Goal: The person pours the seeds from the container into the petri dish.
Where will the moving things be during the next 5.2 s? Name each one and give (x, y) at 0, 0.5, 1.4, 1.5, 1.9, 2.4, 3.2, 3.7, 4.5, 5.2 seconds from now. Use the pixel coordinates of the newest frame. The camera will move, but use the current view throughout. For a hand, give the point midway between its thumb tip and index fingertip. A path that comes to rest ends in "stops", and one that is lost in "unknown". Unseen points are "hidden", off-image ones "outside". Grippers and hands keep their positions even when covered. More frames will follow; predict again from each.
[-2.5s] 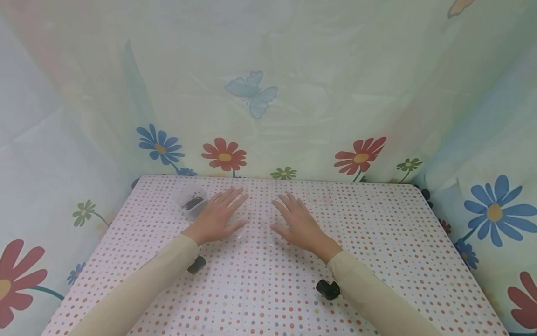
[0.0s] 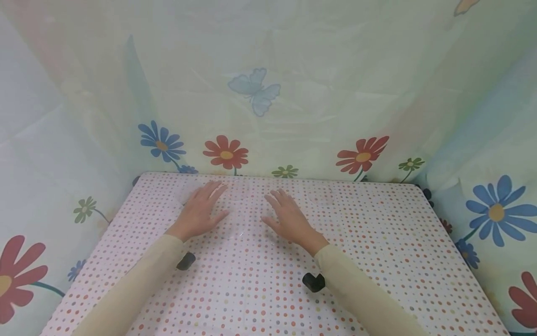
left hand: (238, 199) (233, 199) (223, 195) (223, 195) (218, 194) (214, 193) unknown

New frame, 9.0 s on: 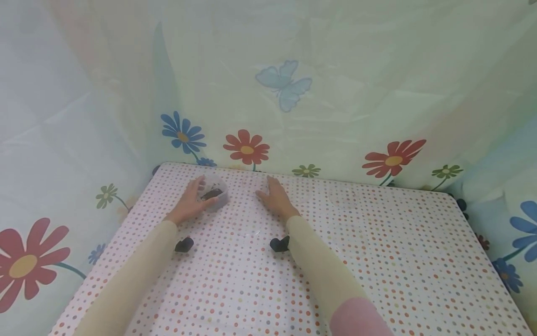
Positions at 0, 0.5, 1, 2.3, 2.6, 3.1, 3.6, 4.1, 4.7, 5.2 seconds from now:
clear plastic container with dark seeds: (213, 190) (213, 190) (214, 188) (219, 181) (221, 179) (224, 177) (227, 175) (229, 174) (234, 173) (237, 172)
left hand: (222, 187) (220, 190) (223, 189) (228, 180) (230, 177) (232, 177) (235, 176) (238, 176) (243, 173) (247, 172)

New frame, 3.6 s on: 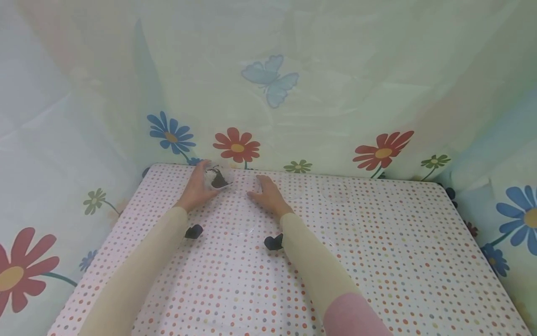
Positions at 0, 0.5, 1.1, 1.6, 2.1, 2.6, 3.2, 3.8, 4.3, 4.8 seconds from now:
clear plastic container with dark seeds: (218, 175) (221, 174) (225, 172) (228, 171) (229, 171) (231, 171) (233, 169) stops
left hand: (227, 175) (230, 175) (235, 172) (238, 171) (238, 169) (239, 169) (242, 168) stops

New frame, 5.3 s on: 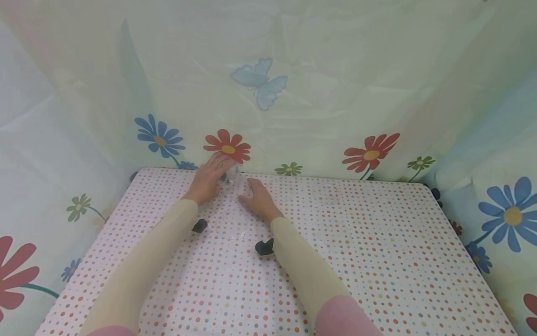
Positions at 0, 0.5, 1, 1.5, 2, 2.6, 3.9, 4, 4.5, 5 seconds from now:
clear plastic container with dark seeds: (228, 173) (229, 173) (229, 173) (230, 174) (231, 174) (228, 173) (231, 171) (232, 172) (236, 172) (240, 172)

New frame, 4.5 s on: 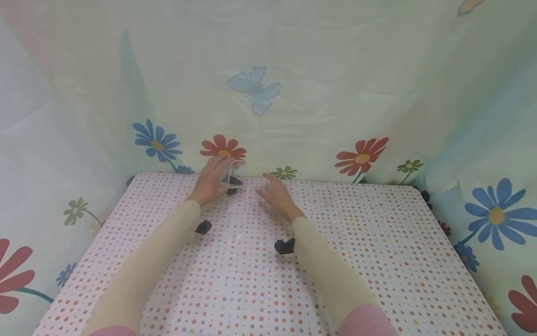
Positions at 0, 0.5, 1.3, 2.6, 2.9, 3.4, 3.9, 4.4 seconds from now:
clear plastic container with dark seeds: (232, 175) (236, 175) (242, 176) (253, 176) (254, 177) (256, 176) (260, 177) (263, 177)
left hand: (241, 172) (245, 172) (253, 173) (263, 173) (264, 173) (268, 173) (271, 175) (274, 176)
right hand: (272, 181) (281, 182) (290, 186) (295, 191) stops

